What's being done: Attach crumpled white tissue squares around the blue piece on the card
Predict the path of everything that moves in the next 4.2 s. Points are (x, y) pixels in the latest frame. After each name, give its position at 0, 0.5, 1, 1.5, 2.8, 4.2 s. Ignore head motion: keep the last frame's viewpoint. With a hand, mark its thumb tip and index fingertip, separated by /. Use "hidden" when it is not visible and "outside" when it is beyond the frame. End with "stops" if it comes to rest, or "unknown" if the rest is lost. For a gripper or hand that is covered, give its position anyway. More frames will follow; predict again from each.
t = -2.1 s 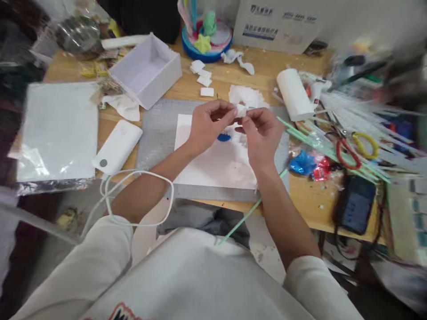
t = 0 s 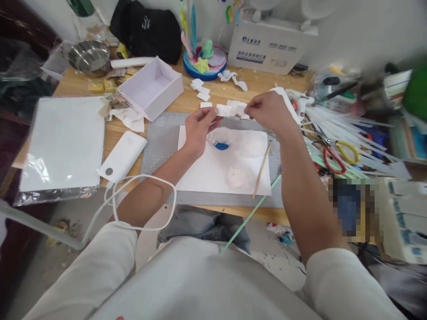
folded white tissue square: (223, 110) (227, 113) (236, 121) stops
left hand: (217, 108)/(216, 112) (221, 112)/(220, 115) (233, 124)/(236, 121) (233, 128)/(240, 124) (235, 125)/(234, 127) (238, 127)/(234, 125)
right hand: (245, 111)/(248, 116) (245, 108)/(243, 111) (236, 123)/(236, 124) (236, 124)/(235, 124) (236, 125)/(235, 129) (237, 123)/(237, 129)

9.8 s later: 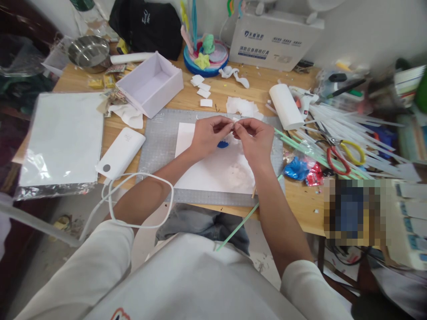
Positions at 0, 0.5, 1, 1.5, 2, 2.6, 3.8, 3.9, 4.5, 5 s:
folded white tissue square: (235, 120) (236, 120) (235, 120) (235, 120) (236, 122) (235, 119) (231, 115) (229, 113) (227, 111) (230, 116)
thin white tissue layer: hidden hidden hidden hidden hidden hidden (243, 117) (242, 116) (245, 106) hidden
left hand: (233, 126)/(234, 127) (234, 125)/(234, 126) (235, 125)/(233, 126) (233, 123)/(232, 125) (234, 126)/(236, 127) (234, 121)/(232, 123) (230, 111)/(225, 118) (227, 110)/(223, 116) (221, 109)/(221, 114) (230, 116)/(232, 119)
right hand: (235, 125)/(234, 127) (235, 124)/(236, 127) (235, 125)/(234, 128) (238, 125)/(237, 128) (238, 123)/(236, 127) (238, 123)/(234, 124) (247, 119)/(246, 123) (247, 119)/(246, 123) (253, 105)/(252, 105) (230, 124)/(235, 112)

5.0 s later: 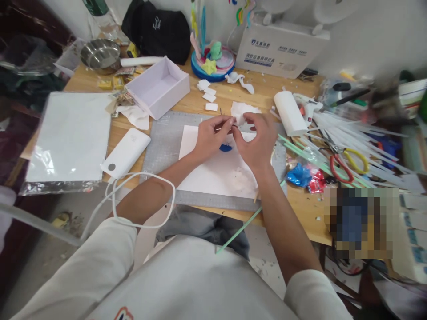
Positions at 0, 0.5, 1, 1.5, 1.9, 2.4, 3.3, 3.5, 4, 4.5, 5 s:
folded white tissue square: (235, 121) (241, 124) (236, 118) (236, 120) (241, 125) (243, 124) (243, 126) stops
left hand: (235, 121)/(236, 123) (240, 128)/(240, 126) (235, 122)/(229, 121) (236, 124)/(231, 116) (242, 129)/(242, 124) (240, 129)/(244, 126) (241, 127)/(242, 129) (241, 127)/(242, 130) (239, 130)/(241, 131) stops
right hand: (234, 129)/(239, 117) (246, 121)/(243, 122) (255, 107)/(252, 110) (251, 117)/(250, 120) (241, 127)/(240, 127) (244, 128)/(241, 127) (244, 130)/(241, 129) stops

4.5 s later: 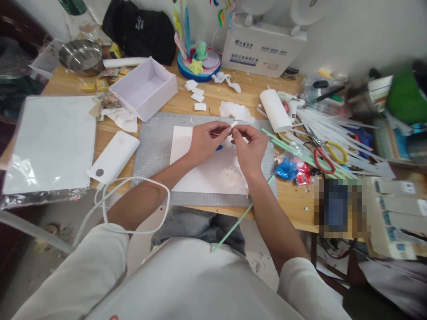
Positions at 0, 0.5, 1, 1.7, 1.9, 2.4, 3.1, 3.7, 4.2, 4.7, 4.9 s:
folded white tissue square: (234, 124) (234, 126) (232, 128) (215, 110) (216, 113) (220, 115) (223, 118) stops
left hand: (232, 131)/(232, 130) (231, 131)/(231, 131) (231, 129)/(230, 131) (211, 107)/(210, 111) (212, 109)/(211, 113) (217, 112)/(214, 116) (219, 117)/(218, 121) (214, 116)/(212, 117) (218, 119)/(213, 110) (220, 118)/(218, 112) (220, 119)/(218, 113)
right hand: (233, 129)/(231, 129) (233, 130)/(231, 131) (236, 130)/(234, 132) (248, 113)/(248, 116) (246, 107)/(243, 112) (257, 110)/(252, 108) (246, 111)/(243, 114) (246, 120)/(248, 124) (243, 107)/(245, 114) (242, 107)/(246, 105) (244, 107)/(245, 99)

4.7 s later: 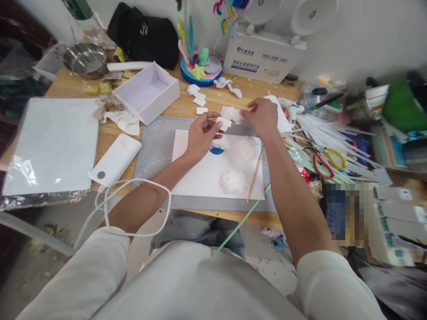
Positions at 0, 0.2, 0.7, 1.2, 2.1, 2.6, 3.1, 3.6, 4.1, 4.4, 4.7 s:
folded white tissue square: (223, 124) (224, 124) (227, 126) (234, 131) stops
left hand: (222, 122)/(220, 117) (222, 123)/(220, 117) (226, 131)/(229, 117) (232, 133)/(232, 123) (232, 132)/(231, 136) (235, 134)/(234, 130) (234, 134)/(235, 132) (237, 136)/(235, 132) (236, 135)/(234, 134) stops
right hand: (243, 112)/(247, 109) (245, 112)/(247, 104) (229, 132)/(224, 125) (236, 131)/(235, 129) (234, 134)/(236, 136) (234, 134)/(234, 136) stops

